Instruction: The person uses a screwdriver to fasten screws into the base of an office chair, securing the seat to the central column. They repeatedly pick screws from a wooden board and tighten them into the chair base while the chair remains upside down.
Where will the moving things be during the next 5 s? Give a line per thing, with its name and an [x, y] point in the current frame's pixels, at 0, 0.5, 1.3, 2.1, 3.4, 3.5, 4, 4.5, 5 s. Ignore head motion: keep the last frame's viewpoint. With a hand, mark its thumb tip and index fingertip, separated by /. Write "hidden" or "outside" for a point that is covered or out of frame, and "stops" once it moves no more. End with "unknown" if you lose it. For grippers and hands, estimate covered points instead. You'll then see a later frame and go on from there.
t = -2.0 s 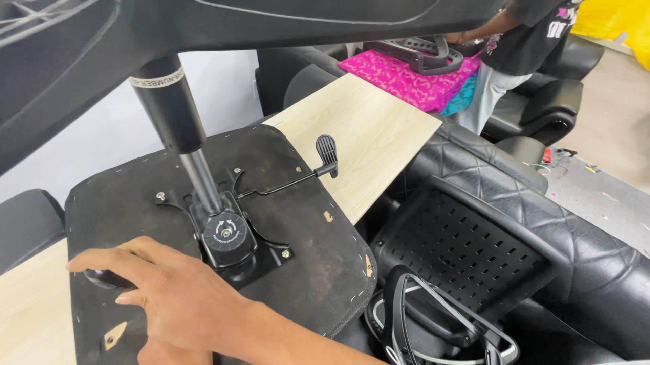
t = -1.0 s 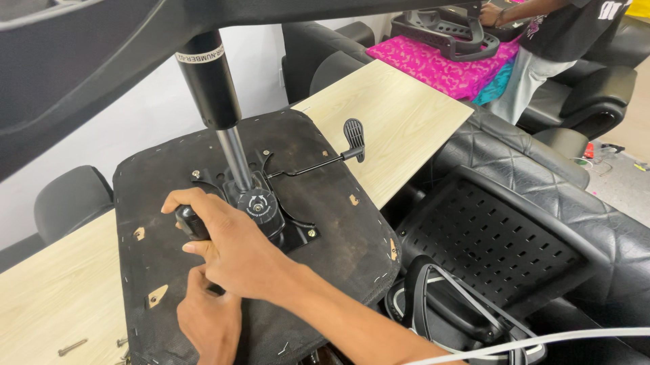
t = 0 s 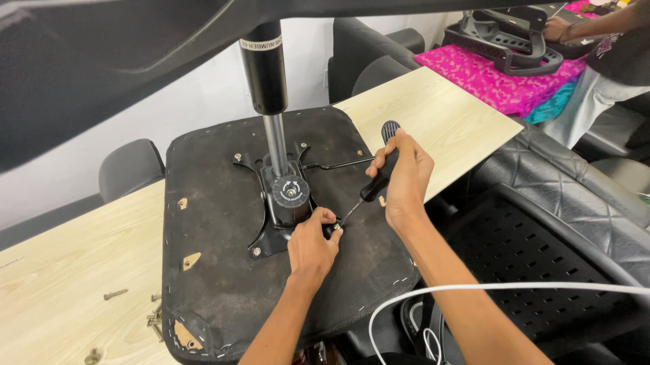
black-handled screwdriver: [376, 185] [375, 176] [374, 178] [369, 180] [371, 168] [371, 168] [369, 165] [364, 170] [365, 171]
silver screw: [336, 227] [340, 221] [345, 217] [345, 217] [343, 217] [343, 216] [340, 217] [345, 214] [345, 214]
right hand: [401, 132]/[388, 154] [392, 130]/[384, 139] [391, 133]/[384, 142] [377, 137]/[378, 144] [357, 167]/[375, 134] [356, 169]/[375, 136] [360, 170]/[371, 135] [346, 170]/[367, 137] [359, 176]/[361, 142]

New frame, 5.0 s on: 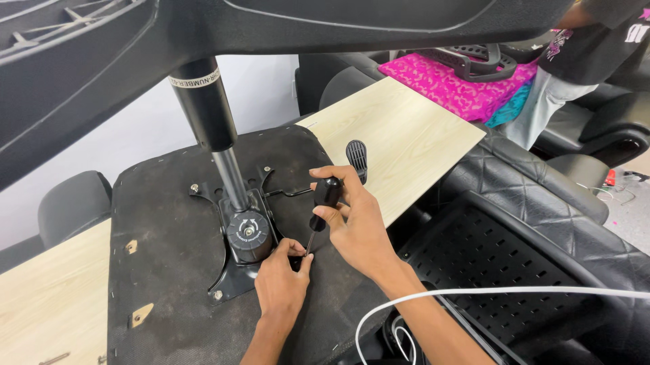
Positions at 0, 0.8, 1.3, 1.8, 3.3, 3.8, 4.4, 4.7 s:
left hand: [308, 256]/[298, 252] [308, 258]/[300, 252] [309, 254]/[298, 251] [308, 255]/[301, 248] [309, 255]/[300, 255] [307, 270]/[301, 249] [310, 281]/[299, 253] [308, 282]/[299, 254]
right hand: [317, 210]/[316, 175] [307, 200]/[326, 168] [299, 206]/[322, 174] [302, 205]/[327, 165] [300, 202]/[315, 169] [300, 192]/[328, 167] [310, 185]/[336, 166] [294, 203]/[316, 170]

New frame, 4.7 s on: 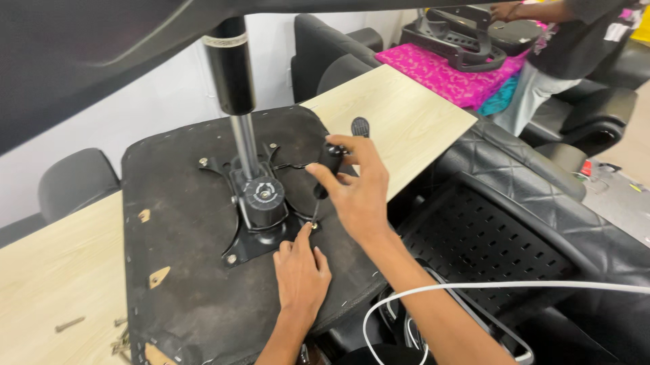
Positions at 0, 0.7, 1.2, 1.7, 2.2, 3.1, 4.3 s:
left hand: [317, 251]/[309, 225] [324, 257]/[317, 247] [323, 257]/[318, 240] [323, 255]/[316, 246] [324, 255]/[320, 246] [322, 254]/[315, 246] [320, 230]/[308, 221]
right hand: [311, 169]/[332, 137] [303, 177]/[316, 141] [308, 175]/[316, 136] [305, 171]/[315, 137] [317, 170]/[322, 125] [314, 169]/[325, 128] [308, 176]/[308, 134]

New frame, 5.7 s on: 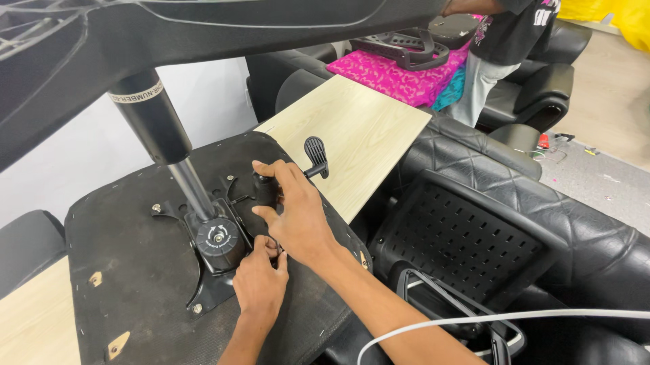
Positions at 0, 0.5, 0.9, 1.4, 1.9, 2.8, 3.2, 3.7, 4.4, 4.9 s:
black-handled screwdriver: [266, 195] [273, 192] [272, 196] [249, 199] [252, 204] [266, 195] [266, 197] [274, 206] [273, 198] [265, 201]
left hand: [283, 254]/[272, 251] [281, 253]/[268, 252] [280, 253]/[269, 249] [279, 256]/[260, 245] [278, 258]/[263, 244] [278, 256]/[269, 257] [277, 256]/[269, 256] [278, 271]/[274, 260] [281, 281]/[274, 257] [282, 280]/[278, 269]
right hand: [258, 212]/[257, 169] [265, 204]/[270, 169] [262, 202]/[273, 166] [247, 213]/[241, 172] [242, 208]/[248, 180] [258, 214]/[259, 172] [255, 213]/[258, 166] [261, 213]/[268, 174] [260, 212]/[271, 164] [250, 204]/[254, 167]

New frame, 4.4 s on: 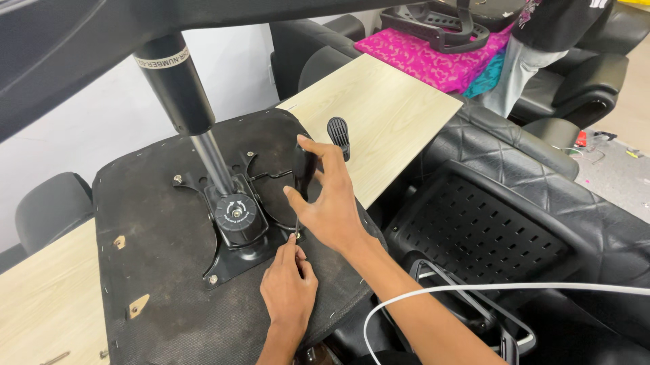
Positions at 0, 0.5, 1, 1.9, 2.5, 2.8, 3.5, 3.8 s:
black-handled screwdriver: [302, 175] [294, 179] [292, 174] [265, 179] [269, 172] [279, 173] [300, 171] [296, 180]
left hand: [301, 261]/[295, 236] [302, 260]/[298, 249] [305, 265]/[304, 256] [305, 266]/[304, 261] stops
right hand: [288, 190]/[302, 141] [278, 181]/[285, 143] [278, 175]/[281, 139] [255, 191]/[255, 146] [255, 189]/[259, 146] [267, 189]/[267, 140] [285, 185]/[296, 140] [280, 193]/[292, 148]

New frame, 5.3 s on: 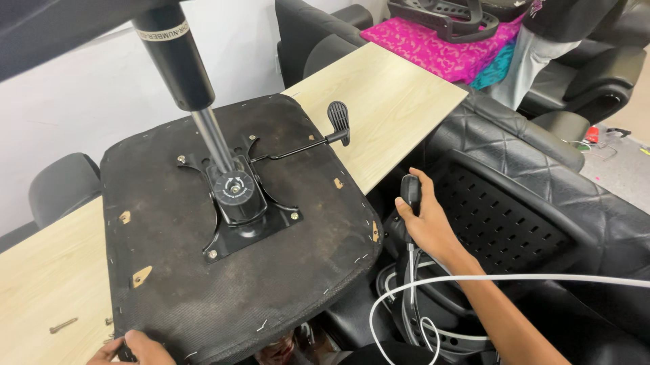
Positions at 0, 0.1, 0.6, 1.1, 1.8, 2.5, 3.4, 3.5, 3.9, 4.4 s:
black-handled screwdriver: [410, 205] [404, 208] [390, 246] [394, 235] [382, 193] [357, 239] [398, 194] [413, 189] [373, 220] [377, 192]
black office chair with column and base: hidden [226, 171] [226, 172] [222, 190] [244, 158] [264, 141] [266, 142] [272, 143] [273, 138] [261, 144]
right hand: [397, 201]/[412, 168] [395, 208]/[406, 177] [369, 248]/[390, 231] [369, 237]/[399, 228] [363, 199]/[377, 187] [346, 280]/[345, 234] [393, 215]/[396, 184] [402, 206]/[413, 175] [357, 226]/[385, 187] [356, 203]/[376, 168]

